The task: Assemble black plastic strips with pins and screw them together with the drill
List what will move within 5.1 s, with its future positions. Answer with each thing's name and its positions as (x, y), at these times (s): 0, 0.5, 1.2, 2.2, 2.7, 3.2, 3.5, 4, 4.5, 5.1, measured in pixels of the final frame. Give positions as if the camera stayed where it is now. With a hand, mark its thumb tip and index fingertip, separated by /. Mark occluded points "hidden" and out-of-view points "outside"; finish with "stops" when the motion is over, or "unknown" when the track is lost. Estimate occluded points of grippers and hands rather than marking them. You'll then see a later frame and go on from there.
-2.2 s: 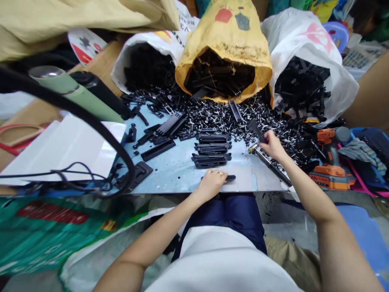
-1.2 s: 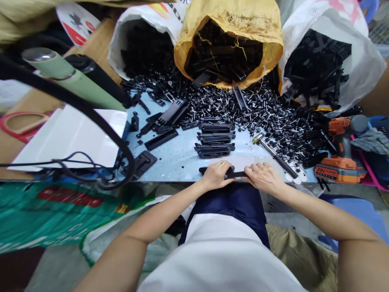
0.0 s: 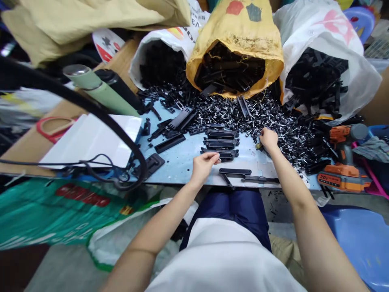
black plastic channel base: (235, 172) (236, 172) (236, 173) (243, 227) (223, 177) (219, 159) (216, 165) stops
black plastic channel base: (244, 106) (244, 106) (244, 106) (244, 106) (244, 106) (245, 103) (254, 145) (246, 166) (252, 175) (250, 178)
forked black plastic strip: (260, 179) (260, 179) (254, 176) (261, 234) hidden hidden hidden hidden hidden hidden
short black plastic arm: hidden hidden hidden hidden hidden (197, 128) (196, 128) (227, 163) (231, 171) (240, 173)
left hand: (221, 154)/(221, 155) (221, 171)/(225, 170) (237, 181)/(241, 174) (232, 206)/(233, 207) (231, 191)/(232, 168) (233, 166)/(231, 149) (196, 136)/(195, 133) (220, 163)/(225, 156) (227, 175)/(233, 168) (243, 175)/(246, 166)
right hand: (260, 136)/(260, 134) (251, 161)/(251, 160) (252, 172)/(248, 172) (262, 219)/(258, 213) (233, 149)/(233, 139) (243, 104)/(248, 99) (247, 147)/(245, 139) (244, 169)/(243, 162) (248, 171)/(250, 163) (251, 167)/(244, 160)

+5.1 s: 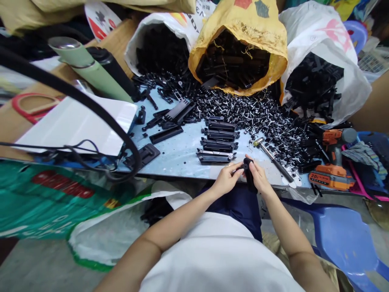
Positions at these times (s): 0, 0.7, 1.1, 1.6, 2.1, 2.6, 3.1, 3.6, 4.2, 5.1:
black plastic channel base: (249, 173) (249, 168) (242, 168) (241, 173) (231, 171) (236, 174) (229, 171) (225, 174) (237, 171) (237, 171)
forked black plastic strip: hidden hidden hidden hidden (294, 121) (244, 159) (250, 182) (249, 182) (260, 180) (260, 180)
short black plastic arm: (239, 168) (243, 169) hidden hidden hidden (227, 186) hidden hidden (229, 180) (229, 180)
left hand: (242, 169)/(245, 162) (243, 173)/(248, 163) (240, 168)/(242, 160) (241, 179)/(247, 173) (233, 172)/(240, 168) (245, 157)/(242, 157) (246, 183)/(242, 172) (245, 186)/(239, 177) (252, 143)/(252, 144) (223, 165)/(225, 160)
right hand: (250, 162)/(243, 155) (248, 172)/(242, 159) (241, 169)/(236, 159) (304, 117)/(316, 115) (298, 118)/(292, 120) (244, 173)/(242, 174) (250, 187)/(254, 183) (250, 182)/(253, 179) (271, 149)/(269, 148) (265, 152)/(264, 151)

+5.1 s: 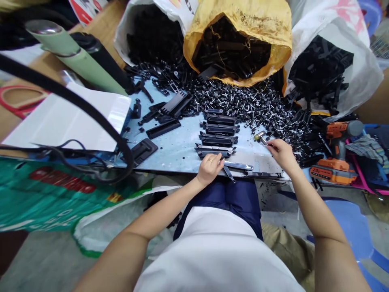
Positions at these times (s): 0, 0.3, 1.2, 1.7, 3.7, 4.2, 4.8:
orange cordless drill: (339, 151) (339, 151) (339, 151) (339, 151) hidden (235, 96) (230, 109)
black plastic channel base: (238, 166) (238, 167) (239, 170) (243, 216) hidden hidden hidden
forked black plastic strip: (261, 175) (261, 175) (259, 174) (258, 218) hidden hidden hidden
left hand: (223, 160)/(225, 155) (224, 166)/(227, 161) (250, 179)/(247, 168) (234, 194)/(232, 197) (246, 136)/(236, 121) (245, 135)/(235, 121) (240, 159)/(230, 140)
right hand: (266, 146)/(265, 145) (257, 161)/(254, 161) (253, 179)/(249, 170) (263, 203)/(259, 203) unknown

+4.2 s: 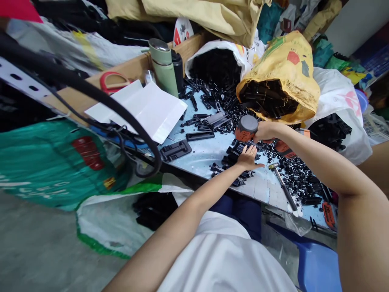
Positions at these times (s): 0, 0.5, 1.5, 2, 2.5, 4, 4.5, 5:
orange cordless drill: (266, 134) (260, 144) (244, 159) (290, 141) hidden (283, 171) (279, 179) hidden
left hand: (264, 165)/(256, 150) (256, 184)/(249, 164) (256, 184)/(250, 165) (242, 189)/(241, 165) (242, 188)/(243, 165) (242, 187)/(243, 165) (242, 187)/(242, 166) (242, 186)/(242, 174)
right hand: (255, 144)/(257, 144) (249, 155)/(251, 151) (236, 171)/(237, 166) (270, 148)/(272, 145) unknown

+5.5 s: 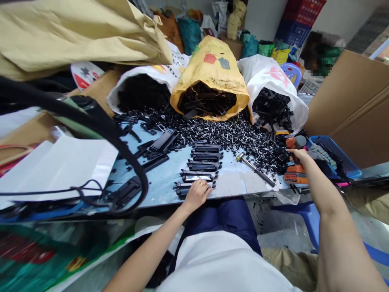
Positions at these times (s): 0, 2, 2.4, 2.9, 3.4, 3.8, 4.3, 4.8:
black plastic channel base: (154, 163) (154, 163) (150, 154) (208, 168) (218, 172) (213, 170) (207, 174) (213, 183)
short black plastic arm: hidden hidden hidden (160, 149) (204, 168) (207, 173) hidden hidden
left hand: (211, 187)/(210, 189) (100, 268)/(93, 267) (136, 159)/(138, 155) (161, 155)/(162, 150) (206, 170)/(207, 166) (208, 175)/(210, 167) (203, 175)/(204, 167) (212, 183)/(221, 179)

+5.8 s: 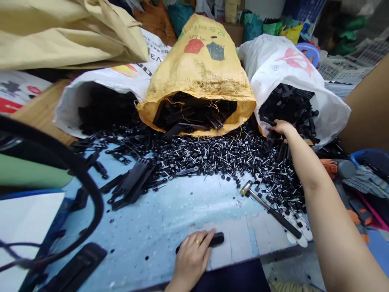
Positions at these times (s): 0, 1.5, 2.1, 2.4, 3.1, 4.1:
black plastic channel base: (202, 243) (198, 241) (212, 231) (212, 231) (215, 231) outside
forked black plastic strip: hidden (233, 246) (238, 237) (244, 236) (244, 236) outside
left hand: (205, 243)/(214, 230) (227, 261)/(219, 232) (219, 204)/(220, 194) (207, 175)/(212, 172) (191, 245)/(195, 234) outside/(212, 289)

